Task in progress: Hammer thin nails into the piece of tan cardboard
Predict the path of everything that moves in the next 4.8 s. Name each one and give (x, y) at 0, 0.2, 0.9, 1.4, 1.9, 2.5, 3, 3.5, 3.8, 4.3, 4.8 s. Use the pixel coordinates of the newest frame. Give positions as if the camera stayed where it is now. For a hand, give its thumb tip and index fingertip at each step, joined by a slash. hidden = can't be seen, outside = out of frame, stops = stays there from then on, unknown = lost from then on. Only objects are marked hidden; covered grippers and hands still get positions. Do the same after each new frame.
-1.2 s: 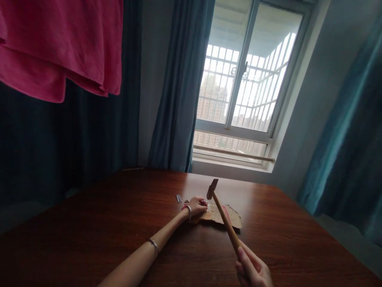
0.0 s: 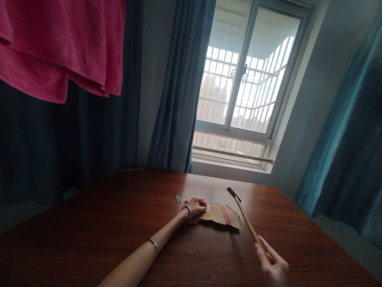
wooden-handled hammer: (248, 223) (259, 229) (257, 232) (256, 234) (262, 229) stops
thin metal nail: hidden hidden hidden hidden hidden hidden (176, 196) (204, 191) (215, 199) (211, 202) (210, 205)
left hand: (207, 209)/(206, 208) (207, 209)/(206, 208) (206, 209)/(206, 208) (206, 209)/(206, 208) (205, 205)/(207, 194) (180, 199)/(175, 198) (174, 198)/(172, 197) (205, 188)/(204, 189) (216, 198)/(215, 200) (205, 187)/(205, 189) (211, 200)/(209, 196)
right hand: (256, 244)/(259, 238) (267, 249)/(270, 244) (266, 253)/(269, 247) (268, 260)/(268, 254) (245, 224)/(246, 216) (227, 205)/(224, 205) (228, 207)/(226, 208) (219, 201)/(216, 198) (216, 203)/(213, 200) (212, 201)/(211, 201) (210, 204)/(208, 205)

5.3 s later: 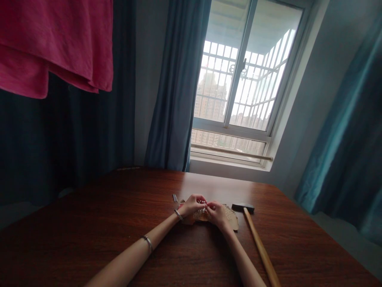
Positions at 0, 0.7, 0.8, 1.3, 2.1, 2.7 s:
wooden-handled hammer: (255, 237) (255, 237) (255, 237) (253, 237) (215, 218) (215, 220)
right hand: (207, 205)/(204, 207) (238, 212)/(236, 208) (252, 223)/(253, 219) (260, 248)/(260, 248) (232, 233)/(234, 250) (228, 234)/(230, 250)

